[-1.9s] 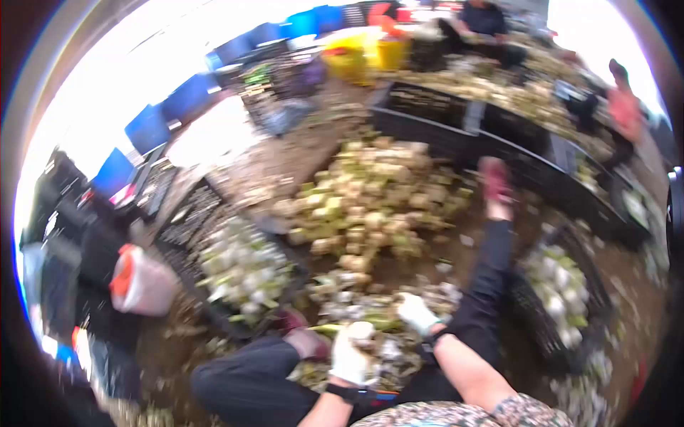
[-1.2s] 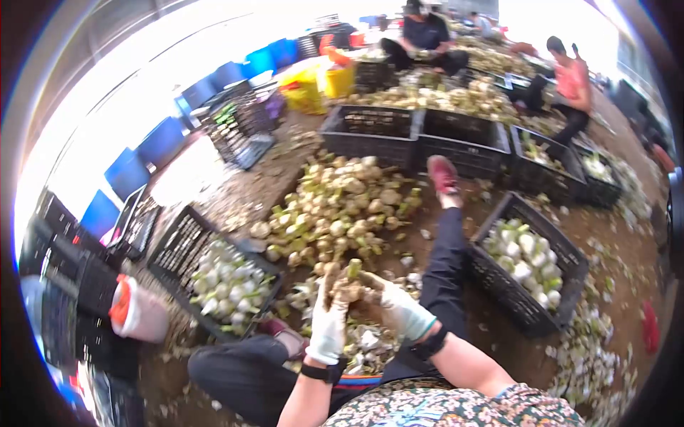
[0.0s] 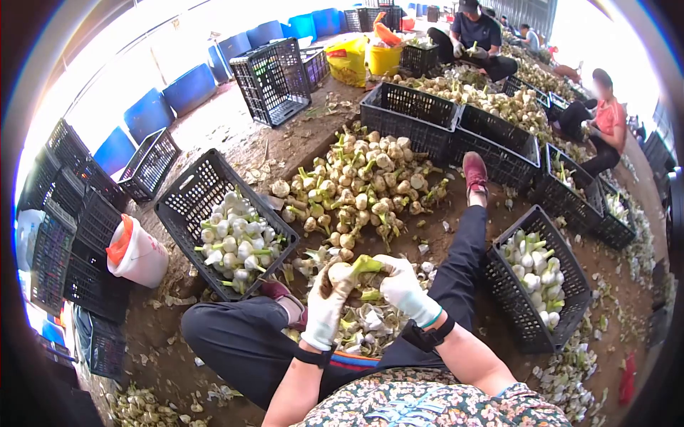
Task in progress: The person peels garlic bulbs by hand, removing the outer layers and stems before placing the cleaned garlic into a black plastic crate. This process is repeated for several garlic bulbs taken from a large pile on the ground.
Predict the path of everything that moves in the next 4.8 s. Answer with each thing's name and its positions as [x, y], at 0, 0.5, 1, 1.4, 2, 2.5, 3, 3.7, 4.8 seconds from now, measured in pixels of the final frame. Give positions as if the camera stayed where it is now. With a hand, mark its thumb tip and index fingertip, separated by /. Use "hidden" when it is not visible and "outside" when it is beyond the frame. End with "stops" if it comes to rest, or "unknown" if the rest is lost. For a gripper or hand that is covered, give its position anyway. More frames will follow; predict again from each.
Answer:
garlic bulb with stem: [342, 274] [336, 277] [339, 274] [333, 277] [225, 215] hidden hidden hidden hidden
garlic bulb with stem: hidden hidden hidden [344, 252] [345, 250] [335, 252] [342, 269] [343, 277] [344, 280]
left hand: [350, 281]/[340, 263] [348, 291]/[333, 261] [347, 287]/[330, 261] [328, 281]/[325, 270] [239, 251]/[254, 235] [333, 261]/[323, 249] [353, 281]/[337, 258] [352, 285]/[338, 264] [355, 291]/[340, 264]
right hand: [367, 280]/[358, 267] [373, 269]/[373, 251] [362, 280]/[356, 269] [368, 264]/[369, 258] [356, 257]/[353, 251] [345, 242]/[335, 243] [348, 260]/[343, 253] [363, 283]/[353, 267] [386, 262]/[380, 252]

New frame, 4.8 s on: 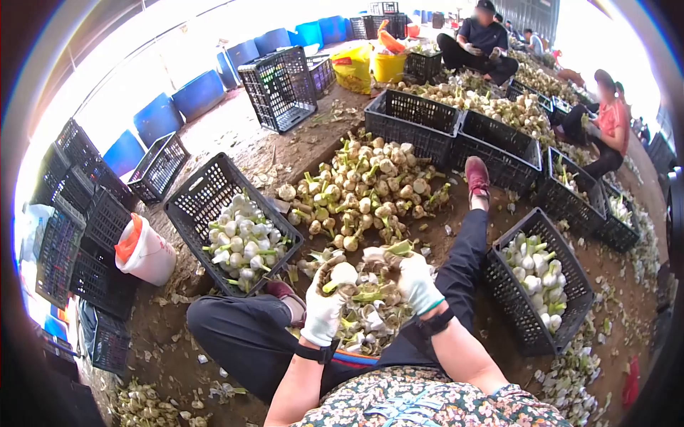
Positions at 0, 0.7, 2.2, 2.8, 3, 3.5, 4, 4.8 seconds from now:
garlic bulb with stem: hidden hidden [333, 243] [336, 266] [338, 267] [337, 270] [341, 281] [333, 268]
left hand: [353, 285]/[340, 261] [354, 286]/[337, 259] [344, 271]/[318, 248] [350, 278]/[328, 252] [333, 271]/[336, 255] [349, 280]/[330, 253] [357, 290]/[341, 259] [325, 269]/[321, 259]
right hand: [384, 260]/[379, 251] [366, 276]/[365, 266] [349, 230]/[344, 233] [346, 260]/[339, 251] [359, 267]/[350, 250] [376, 259]/[368, 249] [358, 278]/[358, 267] [370, 259]/[369, 249]

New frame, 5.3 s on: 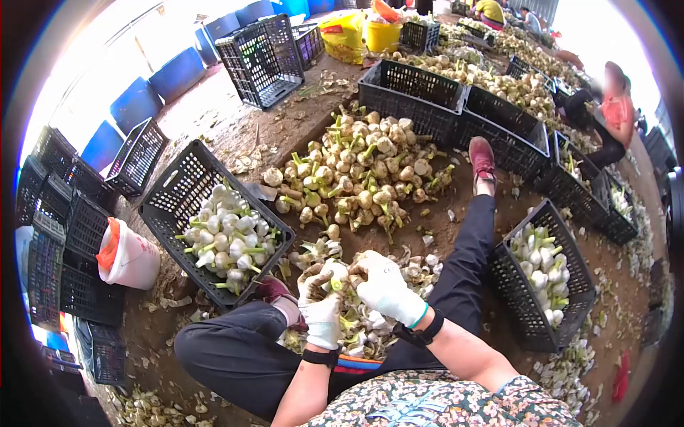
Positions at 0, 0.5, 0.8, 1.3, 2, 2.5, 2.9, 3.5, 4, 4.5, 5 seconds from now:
garlic bulb with stem: [336, 276] [328, 275] [341, 275] [391, 270] hidden hidden hidden hidden hidden hidden hidden
garlic bulb with stem: hidden hidden hidden hidden [374, 205] [354, 278] [355, 294] [353, 289] [353, 297] [338, 286] [348, 281]
left hand: [342, 282]/[327, 272] [310, 277]/[316, 261] [329, 274]/[328, 261] [358, 266]/[356, 243] [352, 260]/[330, 242] [367, 291]/[339, 265] [368, 303]/[338, 275] [366, 300]/[343, 264] [369, 305]/[347, 266] [340, 285]/[326, 269] [324, 279]/[325, 261]
right hand: [357, 281]/[355, 271] [383, 262]/[385, 247] [363, 279]/[366, 271] [413, 249]/[391, 248] [378, 211]/[373, 204] [366, 269]/[361, 256] [371, 290]/[364, 269] [393, 279]/[381, 268] [376, 294]/[369, 281] [357, 292]/[356, 283] [388, 253]/[389, 247]

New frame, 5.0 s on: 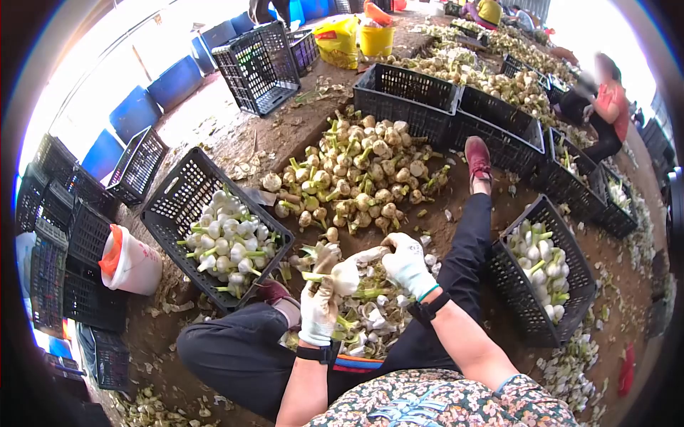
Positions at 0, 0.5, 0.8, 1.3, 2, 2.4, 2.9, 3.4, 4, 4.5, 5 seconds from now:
garlic bulb with stem: [344, 279] [383, 258] [537, 231] hidden hidden hidden hidden hidden hidden hidden hidden
garlic bulb with stem: hidden hidden [390, 209] [350, 244] [328, 264] [341, 273] [339, 280] [349, 290] [346, 292] [326, 276] [333, 276]
left hand: [321, 278]/[322, 261] [341, 269]/[323, 249] [338, 269]/[327, 258] [348, 274]/[339, 265] [329, 266]/[324, 255] [357, 285]/[330, 263] [339, 282]/[335, 263] [355, 305]/[343, 267] [360, 301]/[340, 267] [324, 279]/[317, 270] [339, 277]/[325, 270]
right hand: [384, 252]/[386, 246] [408, 240]/[392, 242] [391, 211]/[399, 204] [372, 237]/[370, 223] [353, 257]/[341, 229] [347, 263]/[342, 254] [366, 282]/[354, 269] [386, 261]/[383, 254] [365, 286]/[361, 276] [366, 266]/[368, 259] [352, 278]/[352, 270]

